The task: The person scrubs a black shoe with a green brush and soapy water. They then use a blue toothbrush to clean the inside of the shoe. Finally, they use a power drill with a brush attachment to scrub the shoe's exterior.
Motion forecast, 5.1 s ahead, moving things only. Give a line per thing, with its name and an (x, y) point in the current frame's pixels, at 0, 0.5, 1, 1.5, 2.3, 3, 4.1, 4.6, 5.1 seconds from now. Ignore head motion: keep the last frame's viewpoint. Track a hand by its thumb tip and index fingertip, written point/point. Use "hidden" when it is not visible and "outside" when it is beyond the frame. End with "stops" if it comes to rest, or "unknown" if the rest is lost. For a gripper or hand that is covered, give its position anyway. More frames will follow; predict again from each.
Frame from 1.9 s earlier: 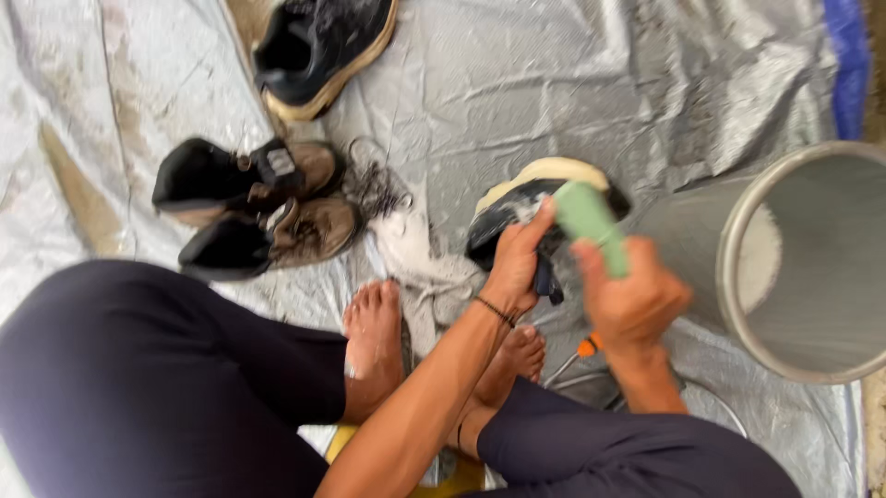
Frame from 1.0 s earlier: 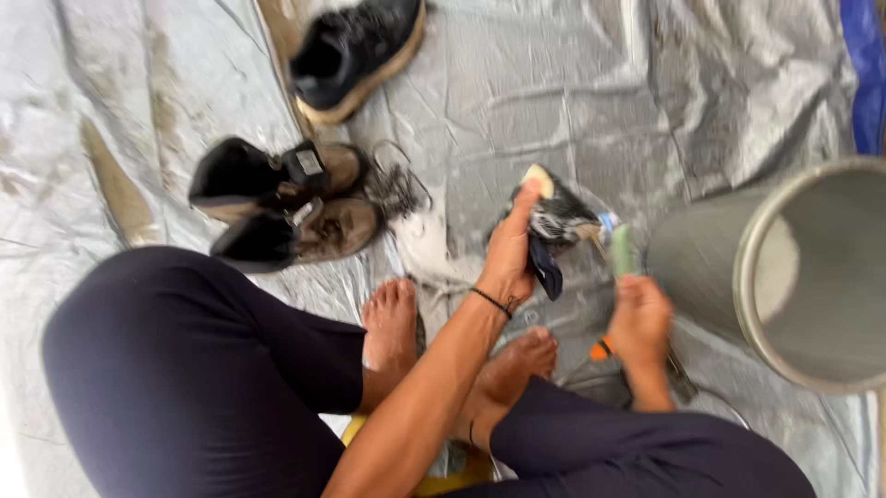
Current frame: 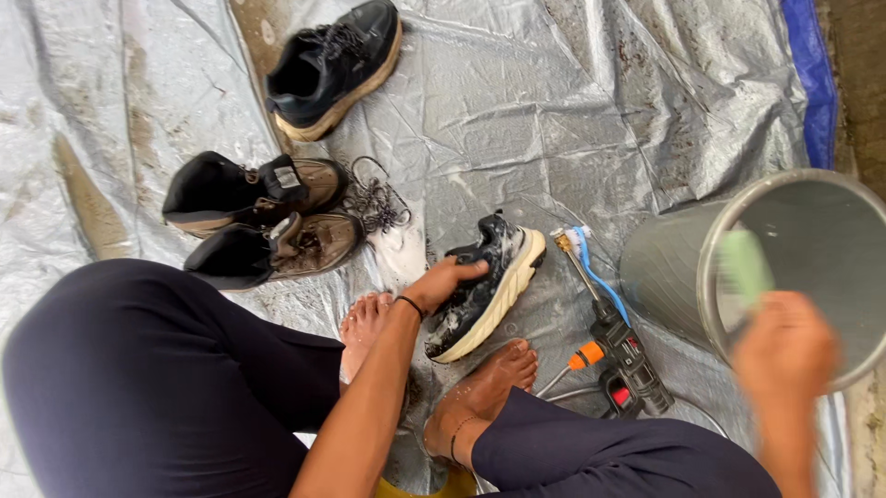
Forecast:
soapy black sneaker with cream sole: (487, 288) (492, 303) (500, 303) (499, 280) (488, 296) (488, 299) (479, 265) (496, 241) (542, 237)
green scrub brush: (745, 268) (523, 282) (535, 278) (486, 301) (548, 257) (529, 247) (590, 264) (678, 250) (790, 232)
left hand: (490, 273)/(483, 279) (491, 264)/(505, 258) (505, 269)/(503, 267) (485, 253)/(482, 261) (473, 259)/(478, 258) (448, 242)/(496, 264) (422, 244)/(461, 236) (461, 208)/(480, 208) (508, 232)/(540, 219)
right hand: (772, 315)/(761, 310) (514, 304)/(543, 315) (526, 300)/(557, 310) (483, 326)/(514, 330) (525, 296)/(557, 300) (520, 264)/(553, 279) (581, 284)/(591, 301) (708, 295)/(729, 296) (821, 277)/(795, 269)

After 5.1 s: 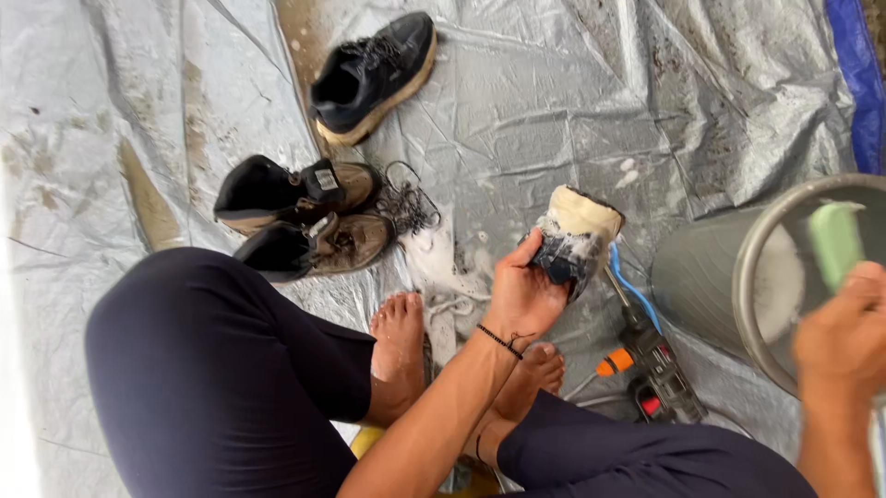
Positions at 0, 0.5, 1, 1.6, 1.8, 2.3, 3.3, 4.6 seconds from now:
soapy black sneaker with cream sole: (573, 243) (582, 251) (583, 240) (574, 232) (527, 254) (497, 286) stops
green scrub brush: (838, 245) (563, 306) (571, 288) (575, 255) (567, 258) (557, 257) (537, 256) (561, 213)
left hand: (539, 237)/(572, 225) (538, 237)/(583, 253) (512, 250)/(588, 253) (485, 231)/(590, 219) (493, 242)/(538, 245) (446, 325)/(415, 296) (445, 290)/(439, 309) (439, 297)/(461, 330)
right hand: (872, 292)/(843, 284) (578, 310)/(599, 317) (585, 292)/(624, 308) (603, 248)/(644, 276) (588, 266)/(590, 291) (564, 277)/(565, 301) (540, 271)/(560, 289) (547, 239)/(569, 258)

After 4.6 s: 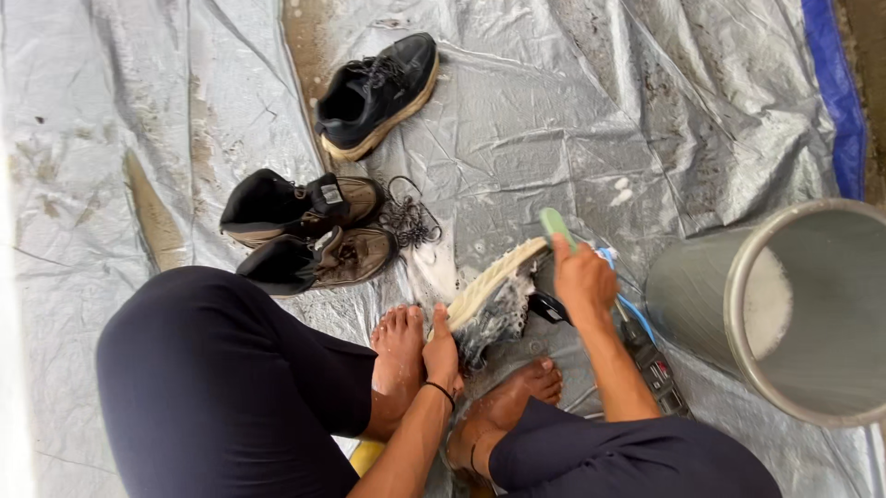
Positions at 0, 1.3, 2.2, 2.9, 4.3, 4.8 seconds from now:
soapy black sneaker with cream sole: (496, 300) (540, 270) (523, 283) (526, 285) (505, 271) (521, 276)
green scrub brush: (558, 228) (503, 318) (571, 244) (586, 244) (503, 297) (501, 302)
left hand: (440, 309)/(461, 342) (485, 303)/(503, 307) (488, 286)/(504, 293) (492, 290)/(504, 293) (459, 304)/(494, 308) (459, 301)/(485, 303)
right hand: (545, 254)/(566, 271) (510, 330)/(540, 335) (562, 271)/(580, 293) (575, 267)/(575, 286) (508, 314)/(533, 325) (497, 326)/(531, 315)

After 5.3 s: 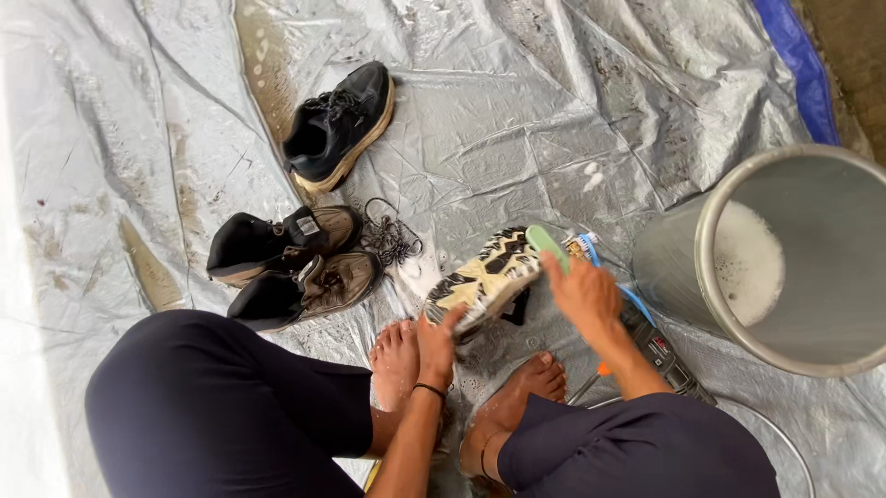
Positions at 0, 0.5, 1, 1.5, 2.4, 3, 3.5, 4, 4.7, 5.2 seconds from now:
soapy black sneaker with cream sole: (487, 279) (496, 283) (465, 262) (489, 274) (475, 264) (476, 284) (487, 279) (476, 296) (478, 295) (492, 309)
green scrub brush: (547, 246) (698, 190) (643, 226) (595, 256) (546, 260) (520, 269) (471, 316) (519, 269) (531, 261) (565, 258)
left hand: (466, 312)/(457, 308) (474, 318)/(448, 296) (440, 281)/(434, 292) (455, 287)/(422, 298) (517, 295)/(503, 301) (474, 281)/(476, 289) (454, 271)/(476, 289) (470, 281)/(491, 290) (536, 337)/(529, 326) (553, 356)/(536, 359)
right hand: (537, 268)/(567, 288) (694, 220)/(704, 247) (722, 296)/(725, 309) (608, 287)/(613, 290) (530, 289)/(546, 299) (507, 293)/(528, 304) (512, 296)/(529, 304) (513, 281)/(537, 293) (534, 279)/(545, 298) (559, 274)/(564, 293)

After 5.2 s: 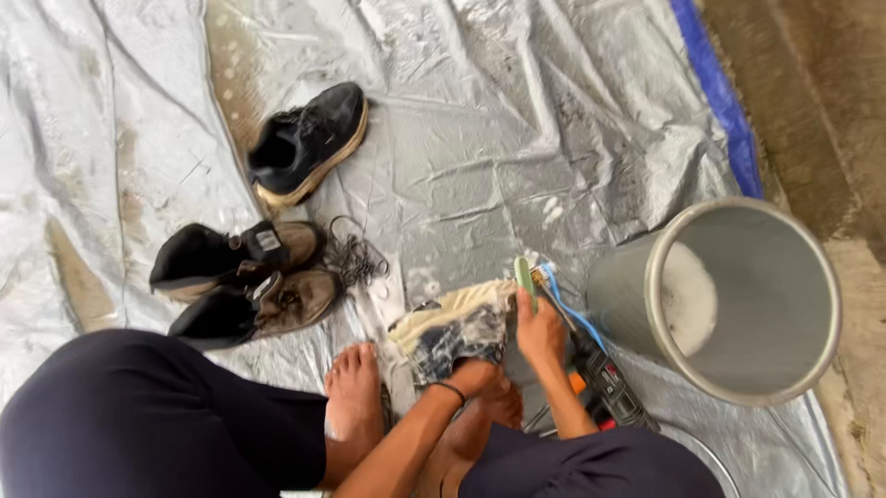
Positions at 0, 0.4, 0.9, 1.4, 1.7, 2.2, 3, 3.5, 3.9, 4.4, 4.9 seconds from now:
soapy black sneaker with cream sole: (451, 329) (446, 325) (434, 321) (495, 287) (480, 281) (423, 278) (481, 300) (491, 299) (483, 308) (480, 297) (488, 304)
green scrub brush: (525, 282) (494, 291) (528, 297) (537, 318) (521, 276) (546, 308) (708, 253) (687, 257) (666, 262) (521, 303) (511, 339)
left hand: (509, 378)/(493, 381) (479, 366)/(474, 363) (473, 358)/(467, 354) (485, 253)/(495, 278) (474, 245)/(494, 270) (365, 238)/(429, 254) (488, 273)/(481, 292) (501, 285)/(478, 294) (509, 279)/(476, 298) (501, 278)/(490, 297) (513, 281)/(491, 295)
right hand: (519, 297)/(522, 316) (499, 305)/(511, 322) (524, 303)/(534, 329) (532, 333)/(536, 326) (513, 308)/(537, 311) (544, 330)/(557, 347) (711, 291)/(700, 289) (643, 304)/(646, 296) (689, 256)/(684, 287) (525, 298)/(557, 313) (512, 328)/(558, 324)

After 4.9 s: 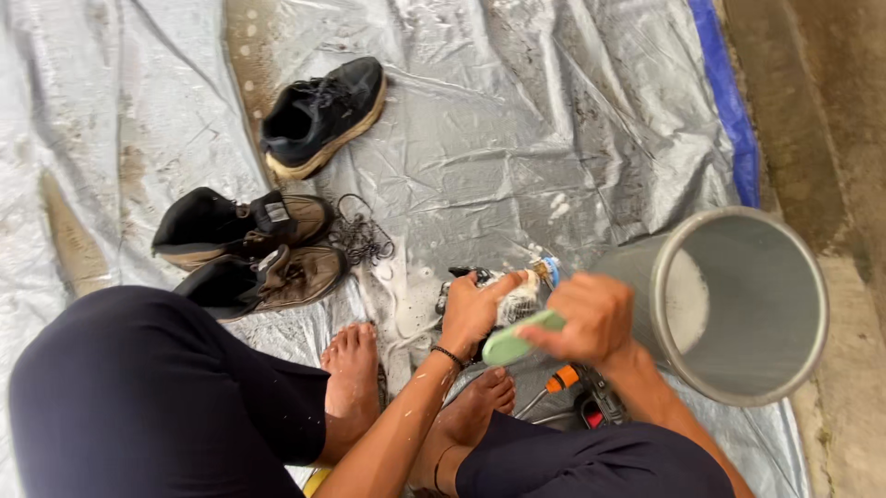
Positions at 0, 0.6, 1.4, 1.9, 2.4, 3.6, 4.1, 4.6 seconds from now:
soapy black sneaker with cream sole: (498, 302) (496, 311) (460, 314) (463, 347) (479, 330) (467, 338) (466, 333) (464, 346)
green scrub brush: (521, 338) (537, 322) (499, 294) (499, 306) (455, 368) (522, 300) (439, 377) (478, 329)
left hand: (528, 281)/(500, 294) (533, 294)/(501, 317) (423, 273)/(455, 295) (416, 355)/(429, 366) (428, 350)/(428, 364) (419, 346)/(413, 362) (418, 348)/(418, 367) (420, 348)/(408, 370)
right hand: (524, 327)/(567, 327) (527, 326)/(574, 321) (512, 299)/(508, 329) (488, 338)/(507, 344) (473, 384)/(486, 381) (508, 326)/(528, 344) (445, 383)/(475, 377) (480, 345)/(503, 359)

